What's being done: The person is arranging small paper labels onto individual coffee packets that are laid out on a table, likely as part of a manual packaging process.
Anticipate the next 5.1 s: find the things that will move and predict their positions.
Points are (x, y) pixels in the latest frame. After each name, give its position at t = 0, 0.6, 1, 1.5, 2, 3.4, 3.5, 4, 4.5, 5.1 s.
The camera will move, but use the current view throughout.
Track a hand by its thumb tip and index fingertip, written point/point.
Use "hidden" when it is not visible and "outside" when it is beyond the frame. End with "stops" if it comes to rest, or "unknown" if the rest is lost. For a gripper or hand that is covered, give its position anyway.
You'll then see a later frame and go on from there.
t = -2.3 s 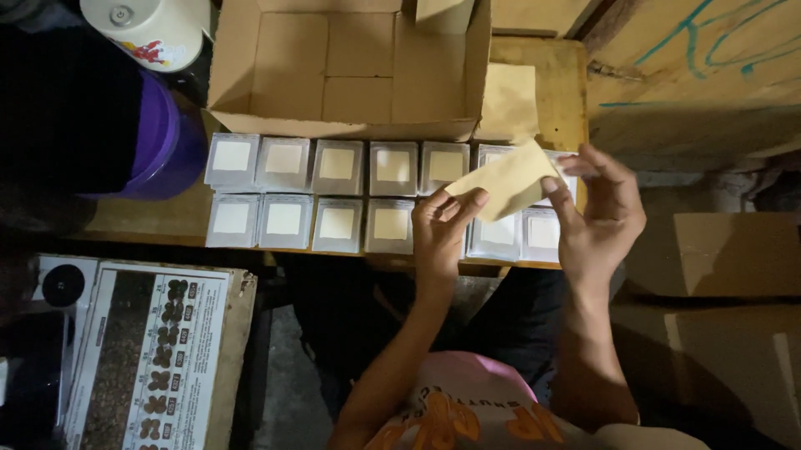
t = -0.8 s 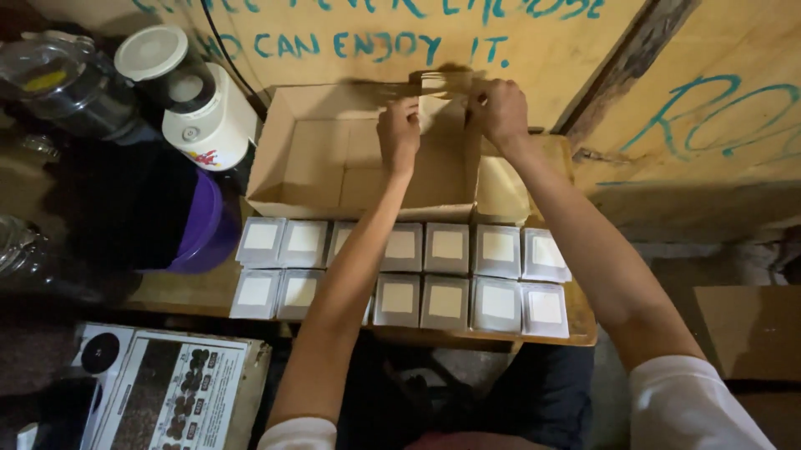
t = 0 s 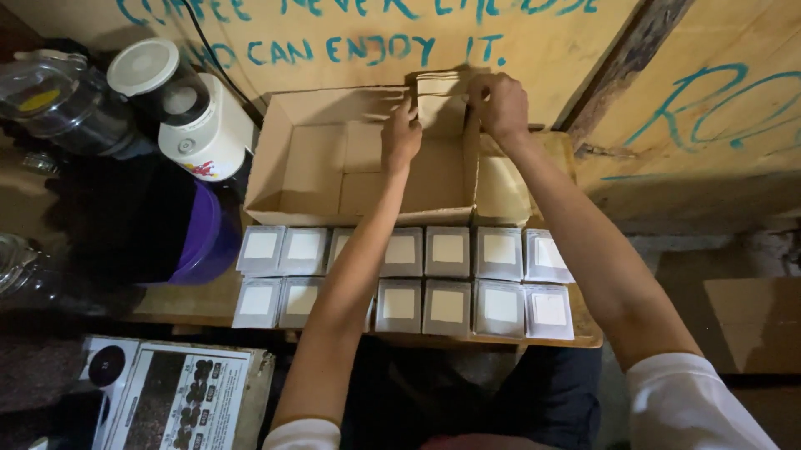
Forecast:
brown paper envelope: (501, 191) (501, 191) (501, 191) (517, 185) (490, 238) (466, 262) (467, 263) stops
left hand: (414, 123)/(408, 94) (415, 118)/(417, 108) (431, 140)/(415, 122) (447, 216)/(439, 191) (462, 251)/(461, 254) (423, 256)/(429, 256) (424, 256)/(428, 257) (427, 256)/(430, 254) (444, 265)/(440, 261) (445, 262)/(444, 264)
right hand: (473, 97)/(477, 108) (471, 94)/(472, 93) (519, 161)/(529, 150) (533, 191)/(553, 173) (495, 258)/(499, 234) (501, 271)/(522, 250) (502, 271)/(521, 251) (502, 268)/(508, 283) (503, 269)/(505, 272) (508, 282)/(499, 269)

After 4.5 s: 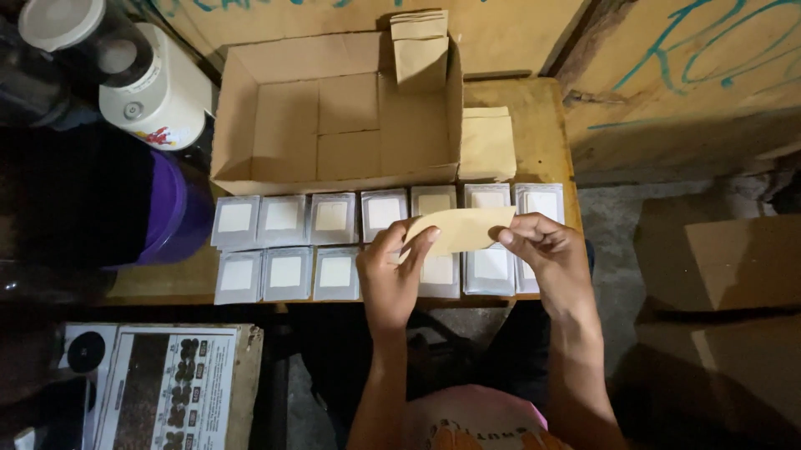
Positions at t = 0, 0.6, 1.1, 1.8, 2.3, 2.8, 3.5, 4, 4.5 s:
brown paper envelope: (459, 230) (460, 232) (462, 233) (438, 223) (422, 217) (427, 219) (442, 226) (455, 231) (459, 231)
white drip coffee packet: (540, 268) (540, 268) (540, 268) (540, 268) (540, 268) (540, 268) (564, 270) (546, 270) (543, 268)
left hand: (434, 231)/(429, 227) (434, 228)/(434, 230) (406, 220)/(417, 224) (446, 246)/(402, 178) (427, 230)/(386, 183) (432, 231)/(393, 187) (438, 238)/(410, 191) (449, 243)/(425, 195) (460, 242)/(422, 194)
right hand: (496, 232)/(498, 235) (501, 245)/(491, 231) (507, 238)/(493, 235) (466, 273)/(463, 263) (530, 252)/(526, 244) (535, 277)/(575, 257) (556, 282)/(574, 275) (528, 273)/(545, 264) (532, 264)/(537, 260)

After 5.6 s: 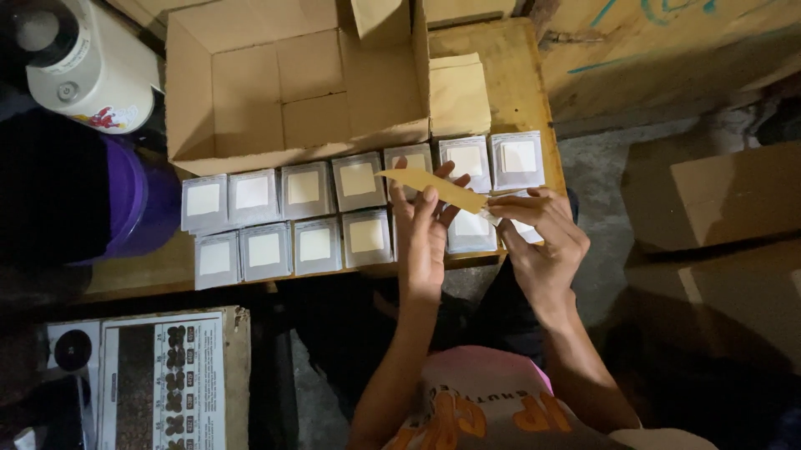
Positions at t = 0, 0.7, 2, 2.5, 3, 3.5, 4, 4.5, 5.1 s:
brown paper envelope: (436, 189) (440, 194) (413, 99) (370, 23) (376, 15) (374, 9) (368, 14) stops
brown paper envelope: (459, 100) (459, 100) (459, 100) (459, 100) (459, 100) (459, 100) (459, 100) (469, 92) (449, 184)
left hand: (433, 193)/(401, 161) (428, 190)/(414, 168) (362, 87)/(360, 85) (334, 35)/outside (344, 36)/outside (343, 38)/(344, 42) (326, 38)/(333, 40) (383, 103)/(378, 85) (416, 192)/(417, 192)
right hand: (494, 209)/(491, 205) (468, 225)/(491, 189) (431, 72)/(448, 73) outside outside outside (468, 79)/(490, 56) (479, 76)/(509, 55) (492, 176)/(489, 169)

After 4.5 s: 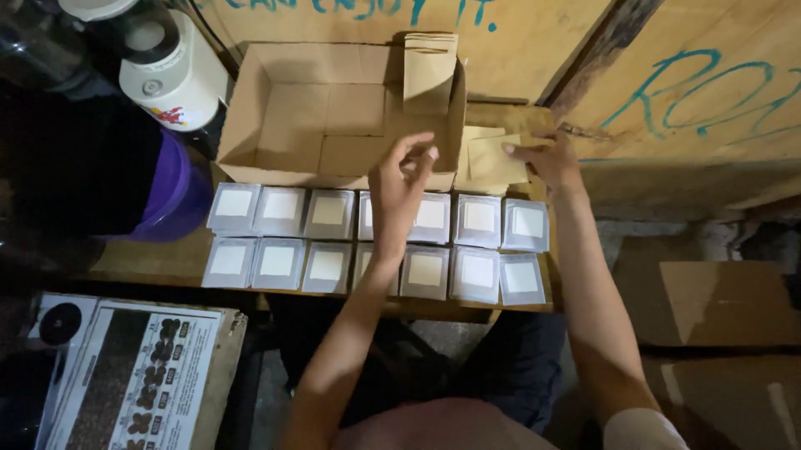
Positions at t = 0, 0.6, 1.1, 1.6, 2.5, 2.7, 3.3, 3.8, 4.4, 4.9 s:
brown paper envelope: (497, 159) (473, 232) (456, 235) (451, 209) (456, 224) (458, 230) (460, 236) (427, 228) (440, 235) (458, 236)
left hand: (431, 151)/(429, 136) (442, 232)/(442, 233) (422, 226)/(426, 233) (414, 199)/(416, 203) (423, 218)/(426, 227) (423, 218)/(428, 225) (434, 233)/(407, 205) (425, 229)/(411, 196) (430, 230)/(426, 205) (447, 227)/(446, 211)
right hand: (508, 148)/(535, 136) (509, 233)/(507, 226) (485, 239)/(506, 211) (483, 217)/(505, 207) (484, 228)/(478, 224) (496, 245)/(485, 233) (466, 277)/(466, 243) (462, 271)/(464, 248) (462, 272)/(473, 253) (486, 248)/(506, 243)

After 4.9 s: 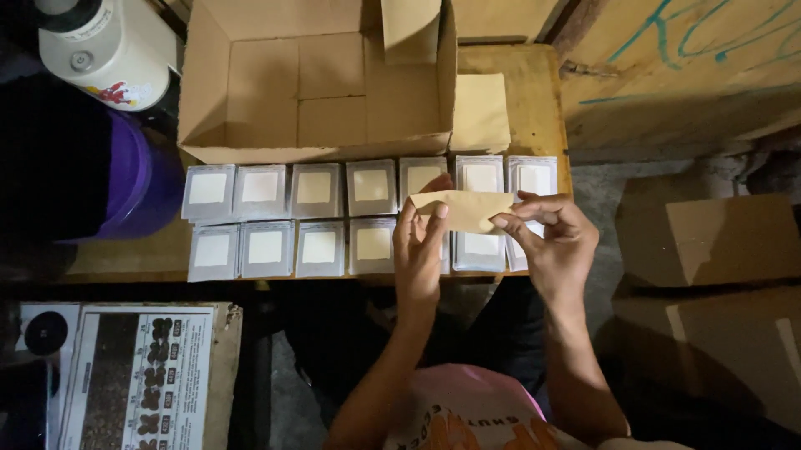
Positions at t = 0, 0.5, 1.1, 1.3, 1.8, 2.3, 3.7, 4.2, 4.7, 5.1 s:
brown paper envelope: (462, 211) (465, 210) (468, 210) (475, 213) (479, 223) (456, 214) (437, 205) (440, 206) stops
white drip coffee packet: (523, 246) (523, 246) (523, 246) (523, 246) (523, 246) (523, 246) (533, 243) (531, 247) (535, 252) (544, 248)
left hand: (450, 204)/(447, 184) (445, 203)/(446, 182) (468, 222)/(453, 203) (450, 215)/(456, 206) (435, 212)/(444, 207) (460, 223)/(418, 175) (434, 211)/(407, 177) (438, 214)/(412, 178) (444, 209)/(416, 175) (442, 203)/(417, 176)
right hand: (495, 222)/(518, 215) (485, 224)/(496, 212) (490, 221)/(492, 218) (502, 223)/(497, 218) (515, 232)/(496, 213) (463, 255)/(473, 252) (522, 270)/(562, 244) (519, 268)/(560, 247) (520, 271)/(559, 251) (535, 257)/(566, 233)

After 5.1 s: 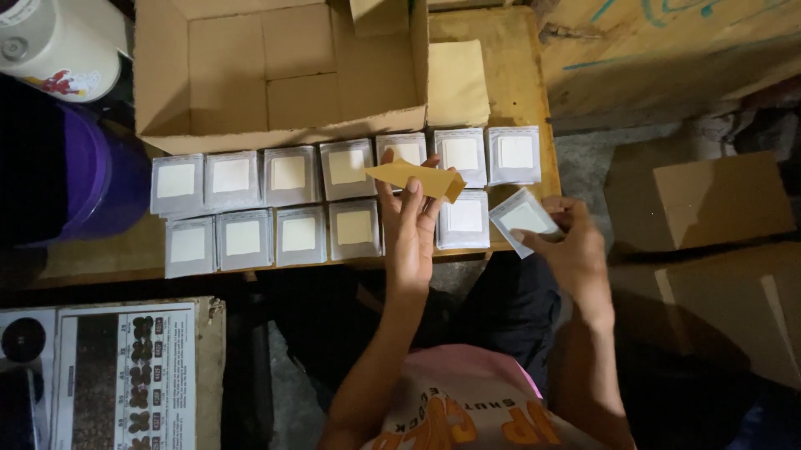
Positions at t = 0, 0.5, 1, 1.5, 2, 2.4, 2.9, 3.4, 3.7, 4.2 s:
brown paper envelope: (416, 179) (419, 180) (416, 183) (419, 183) (425, 186) (434, 191) (434, 191) (433, 190) (441, 193) (447, 114)
white drip coffee packet: (524, 221) (520, 195) (489, 203) (497, 205) (493, 207) (493, 212) hidden hidden hidden hidden
left hand: (413, 181)/(388, 154) (411, 185)/(393, 167) (430, 185)/(388, 158) (436, 186)/(388, 154) (447, 190)/(388, 157) (448, 190)/(404, 162) (435, 189)/(414, 168) (430, 190)/(423, 171) (404, 189)/(432, 173) (400, 157)/(379, 128)
right hand: (515, 231)/(546, 205) (518, 207)/(540, 189) (495, 204)/(495, 200) (502, 205)/(501, 199) (495, 210)/(493, 204) (481, 211)/(485, 196) (493, 206)/(495, 188) (466, 212)/(474, 175) (464, 224)/(492, 164) (466, 106)/(482, 96)

